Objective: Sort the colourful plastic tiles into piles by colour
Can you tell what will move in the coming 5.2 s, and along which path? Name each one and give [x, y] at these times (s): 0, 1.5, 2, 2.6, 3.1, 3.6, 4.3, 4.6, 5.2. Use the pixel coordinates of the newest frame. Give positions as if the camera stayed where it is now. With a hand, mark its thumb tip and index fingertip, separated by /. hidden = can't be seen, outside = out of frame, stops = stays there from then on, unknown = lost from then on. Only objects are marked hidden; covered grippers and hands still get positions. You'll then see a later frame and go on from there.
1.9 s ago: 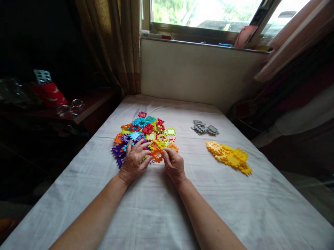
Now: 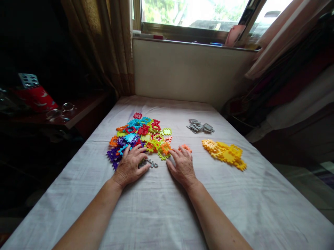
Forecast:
orange square tile: [165, 149] [155, 150] [151, 154] [147, 159] hidden hidden [145, 158] stops
peach square tile: [186, 149] [169, 154] stops
lime tile with round hole: [163, 156] [156, 161] [157, 163] [158, 161] [158, 161] [158, 161] [154, 159] [156, 162] [156, 162]
left hand: [148, 164]/[147, 159] [145, 162]/[152, 149] [146, 163]/[148, 157] [149, 163]/[152, 158] [152, 167]/[155, 163] [152, 167]/[155, 163] [148, 162]/[150, 155] [131, 150]/[132, 146] [119, 145]/[118, 142]
right hand: [169, 160]/[167, 151] [161, 166]/[156, 159] [160, 167]/[158, 163] [178, 156]/[177, 150] [200, 146]/[200, 143] [195, 145]/[195, 141] [179, 144]/[176, 141] [181, 143]/[178, 142] [182, 142]/[179, 142]

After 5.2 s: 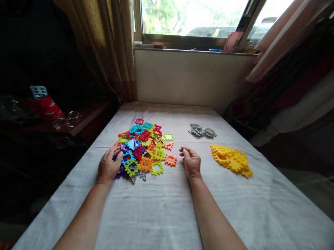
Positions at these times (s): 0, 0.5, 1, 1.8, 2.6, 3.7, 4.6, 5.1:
orange square tile: [146, 165] [146, 165] [146, 165] [146, 165] [146, 165] [146, 165] [152, 168] [184, 166]
red square tile: [139, 122] [139, 122] [139, 122] [139, 122] [137, 128] hidden hidden hidden
lime square-frame tile: [133, 167] [133, 167] [133, 167] [133, 167] [133, 167] [135, 174] stops
left hand: [121, 152]/[120, 148] [114, 151]/[113, 148] [116, 153]/[116, 147] [121, 154]/[120, 147] [120, 154]/[118, 147] [137, 179]/[142, 170] [132, 174]/[137, 165] [133, 176]/[140, 166]
right hand: [183, 148]/[180, 148] [181, 149]/[178, 149] [180, 150]/[178, 150] [159, 131]/[162, 128] [132, 132]/[133, 130] [162, 165]/[161, 159] [156, 170]/[153, 162] [189, 164]/[188, 157]

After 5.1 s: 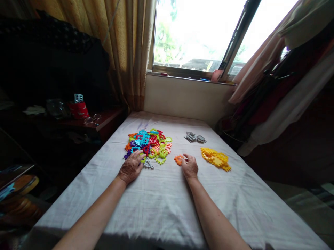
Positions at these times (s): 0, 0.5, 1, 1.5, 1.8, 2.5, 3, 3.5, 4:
orange open-frame tile: hidden hidden hidden [157, 149] [180, 147] [179, 157] [180, 156] [182, 155] [184, 154]
left hand: [141, 162]/[146, 156] [135, 152]/[136, 146] [127, 145]/[126, 140] stops
right hand: [184, 158]/[183, 155] [159, 159]/[159, 155] [163, 153]/[162, 152] [160, 150]/[159, 149] [179, 147]/[179, 146] [178, 162]/[176, 157] [172, 153]/[171, 152] [167, 149]/[166, 149] [166, 153]/[169, 153]

